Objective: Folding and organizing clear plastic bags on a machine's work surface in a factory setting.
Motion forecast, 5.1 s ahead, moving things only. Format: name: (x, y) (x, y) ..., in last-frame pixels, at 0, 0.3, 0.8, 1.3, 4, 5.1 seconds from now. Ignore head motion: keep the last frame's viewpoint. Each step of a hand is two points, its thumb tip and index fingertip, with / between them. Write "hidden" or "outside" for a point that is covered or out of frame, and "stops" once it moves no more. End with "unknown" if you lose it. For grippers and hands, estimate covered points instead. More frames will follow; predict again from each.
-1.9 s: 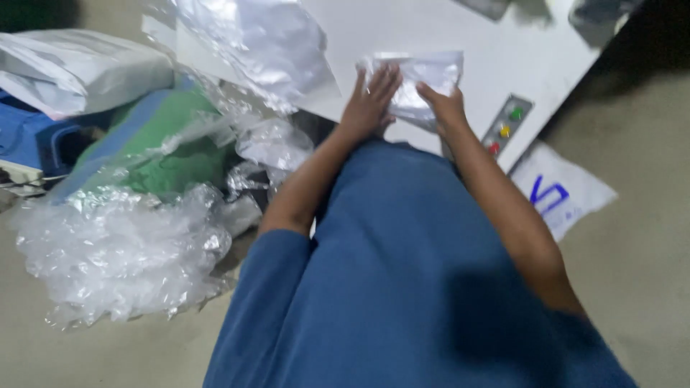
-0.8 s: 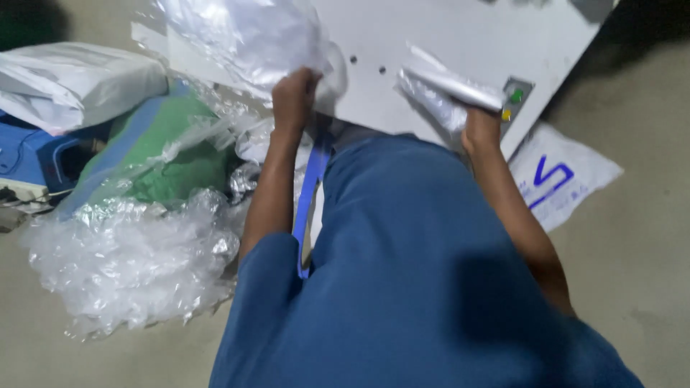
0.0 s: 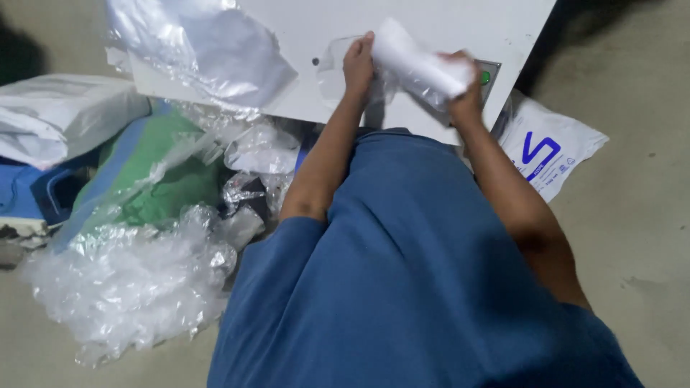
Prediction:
folded stack of clear plastic bags: (423, 65) (441, 47) (411, 42) (398, 43) (392, 39) (384, 36)
clear plastic wrapper bag: (343, 70) (387, 24) (404, 36) (398, 43) (392, 39) (384, 36)
left hand: (370, 35)/(377, 44) (444, 67)/(450, 53) (476, 60)/(479, 58) (420, 49)/(428, 30) (394, 67)/(397, 61) (396, 68)/(397, 70)
right hand: (439, 71)/(440, 61) (437, 80)/(437, 70) (441, 48)/(435, 50) (420, 40)/(427, 18) unknown

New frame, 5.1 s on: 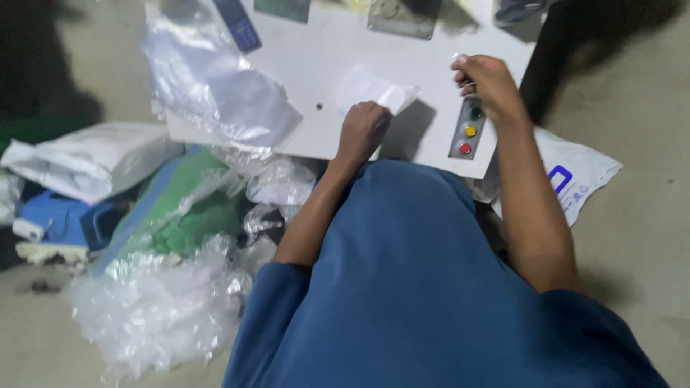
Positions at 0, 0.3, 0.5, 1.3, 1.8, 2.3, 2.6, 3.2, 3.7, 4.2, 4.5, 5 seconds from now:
folded stack of clear plastic bags: (375, 93) (384, 101) (410, 133) (362, 86) (334, 37) stops
clear plastic wrapper bag: (375, 93) (384, 100) (410, 132) (368, 85) (343, 32) (343, 32) (343, 32) (343, 32) (343, 32) hidden hidden hidden
stack of clear plastic bags: hidden hidden hidden hidden hidden outside outside outside outside (343, 22) (372, 68) (388, 67)
stack of clear plastic bags: hidden hidden hidden hidden hidden outside outside outside outside outside (511, 46) (430, 172)
left hand: (386, 119)/(386, 121) (395, 119)/(395, 117) (393, 101)/(388, 97) (330, 96)/(317, 83) (341, 113)/(332, 106) (343, 117)/(330, 110) (326, 87)/(323, 91) outside outside (334, 48)/(333, 34) (370, 51)/(363, 42) (391, 185)/(395, 187)
right hand: (461, 63)/(455, 73) (408, 107)/(411, 121) (408, 99)/(419, 129) (372, 89)/(380, 90) (376, 121)/(383, 139) (398, 138)/(402, 156) (399, 140)/(402, 156) outside outside (566, 35)/(627, 11) (527, 68)/(571, 36) (458, 174)/(457, 153)

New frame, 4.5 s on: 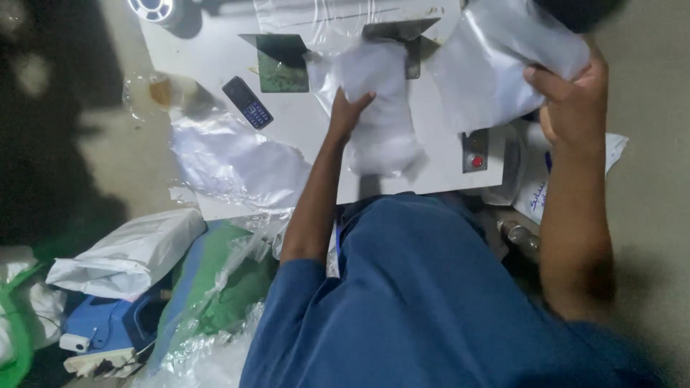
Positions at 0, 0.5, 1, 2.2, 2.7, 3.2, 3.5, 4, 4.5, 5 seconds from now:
stack of clear plastic bags: (375, 108) (394, 103) (394, 103) (394, 103) (394, 103) (394, 103) (394, 103) (394, 103) (394, 103) (403, 111)
stack of clear plastic bags: (507, 63) (458, 186) (446, 180) (445, 120) (426, 127) (441, 128) (406, 151) (419, 151) (421, 162) (442, 166)
clear plastic wrapper bag: hidden hidden hidden (281, 161) (297, 155) (409, 166) (394, 135) (395, 133) (420, 162) (442, 166)
left hand: (372, 94)/(361, 88) (424, 207)/(426, 207) (444, 191)/(422, 184) (293, 171)/(295, 177) (310, 162)/(311, 163) (367, 141)/(377, 152) (393, 136)/(392, 139) (416, 140)/(416, 141) (384, 129)/(369, 125) (404, 131)/(394, 129)
right hand: (524, 75)/(555, 40) (485, 181)/(478, 163) (485, 154)/(448, 164) (433, 138)/(443, 122) (421, 143)/(428, 128) (435, 139)/(442, 124) (405, 158)/(403, 152) (413, 148)/(410, 144) (442, 139)/(436, 133) (438, 86)/(423, 95)

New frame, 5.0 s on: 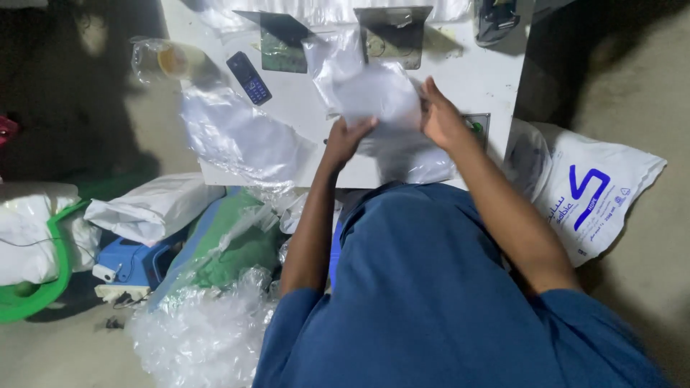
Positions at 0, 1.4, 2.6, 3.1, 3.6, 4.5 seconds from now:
stack of clear plastic bags: (379, 102) (410, 124) (399, 152) (384, 168) (425, 132) (397, 165)
clear plastic wrapper bag: hidden hidden hidden hidden (289, 142) (355, 129)
left hand: (381, 124)/(376, 120) (404, 140)/(396, 130) (391, 168)/(379, 143) (373, 169)/(347, 153) (296, 147)/(295, 150) (368, 162)/(366, 157)
right hand: (424, 80)/(413, 88) (422, 149)/(427, 135) (414, 141)/(436, 121) (395, 170)/(400, 151) (444, 126)/(446, 122) (416, 155)/(411, 147)

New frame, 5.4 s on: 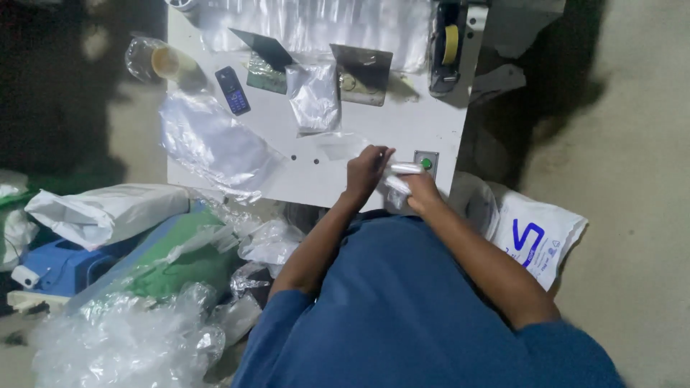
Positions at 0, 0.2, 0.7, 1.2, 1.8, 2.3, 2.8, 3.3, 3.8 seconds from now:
stack of clear plastic bags: (402, 178) (390, 183) (356, 166) (368, 173) (359, 194) (360, 186) (362, 190) (345, 138) (346, 147)
clear plastic wrapper bag: (347, 149) (343, 152) (351, 165) (368, 173) (359, 194) (360, 186) (362, 190) (345, 138) (346, 147)
left hand: (393, 152)/(388, 151) (397, 164)/(394, 162) (387, 158)/(387, 156) (362, 164)/(365, 147) (352, 182)/(351, 170) (356, 175)/(356, 167) (359, 175)/(351, 168) (348, 146)/(346, 142) (353, 155)/(352, 153)
right hand: (397, 173)/(398, 163) (391, 184)/(395, 168) (392, 148)/(383, 147) (365, 153)/(364, 133) (364, 184)/(360, 147) (360, 174)/(364, 170) (367, 171)/(368, 154) (457, 56)/(457, 68) (444, 97)/(442, 108)

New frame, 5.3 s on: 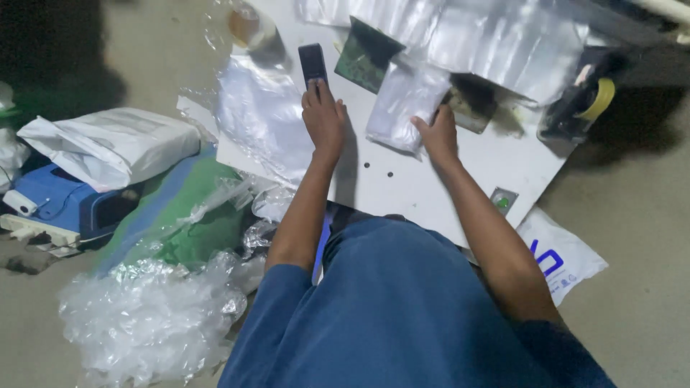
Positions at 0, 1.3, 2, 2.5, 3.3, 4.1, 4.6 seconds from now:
stack of clear plastic bags: (367, 13) (367, 13) (367, 13) (367, 13) (367, 13) outside outside
stack of clear plastic bags: (501, 45) (501, 45) (501, 45) (501, 45) (501, 45) (501, 55) (609, 98)
left hand: (337, 98)/(320, 80) (397, 193)/(385, 188) (396, 191)/(383, 186) (405, 136)/(405, 143) (412, 166)/(398, 180) outside/(341, 18) (353, 24)/(352, 30)
right hand: (415, 116)/(438, 106) (451, 210)/(442, 227) (452, 202)/(441, 216) (452, 201)/(440, 216) (466, 206)/(449, 218) (531, 85)/(534, 93) (586, 135)/(614, 132)

